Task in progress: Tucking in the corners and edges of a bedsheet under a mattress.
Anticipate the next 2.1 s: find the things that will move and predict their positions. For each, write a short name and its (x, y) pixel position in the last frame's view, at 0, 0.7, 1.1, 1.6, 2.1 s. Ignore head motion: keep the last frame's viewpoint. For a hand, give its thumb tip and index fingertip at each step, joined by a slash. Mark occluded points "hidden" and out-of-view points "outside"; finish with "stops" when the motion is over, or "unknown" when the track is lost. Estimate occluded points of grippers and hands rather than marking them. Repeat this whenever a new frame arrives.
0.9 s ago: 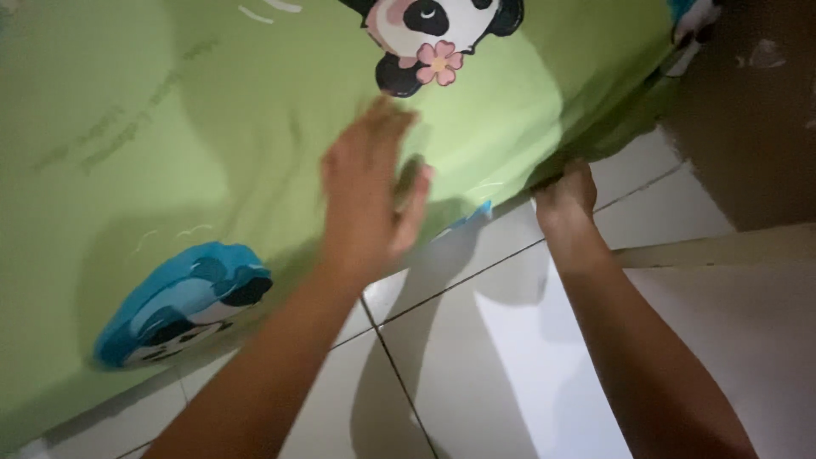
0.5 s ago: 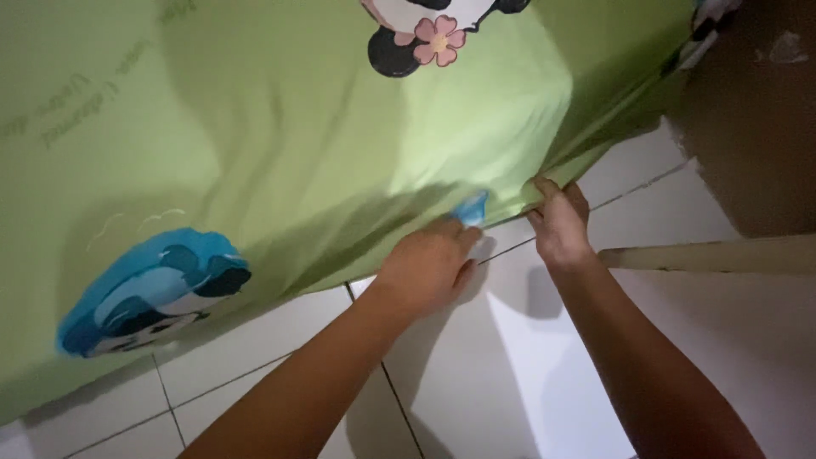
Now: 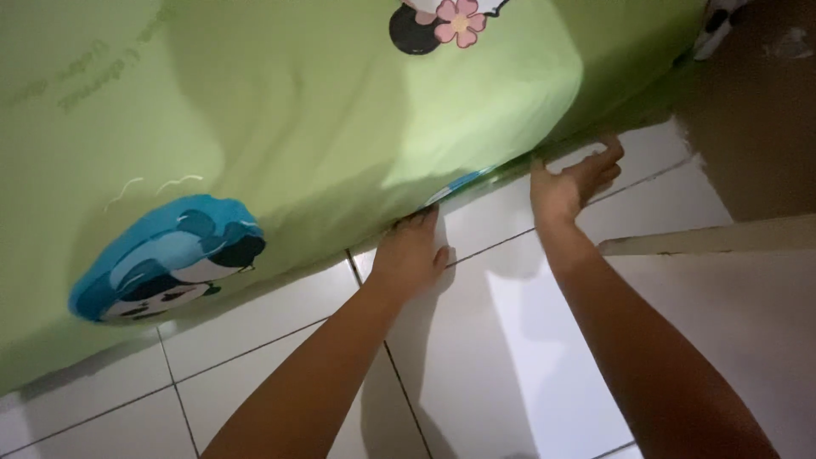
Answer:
green panda-print bedsheet: (309, 117) (312, 114) (302, 137) (276, 136) (271, 142)
left hand: (439, 255)/(421, 208) (455, 225)/(413, 207) (438, 210)/(414, 210) (497, 208)/(472, 206) (495, 221)/(465, 213)
right hand: (534, 163)/(603, 145) (497, 151)/(470, 150) (516, 158)/(497, 174) (608, 114)/(597, 114) (616, 122)/(610, 123)

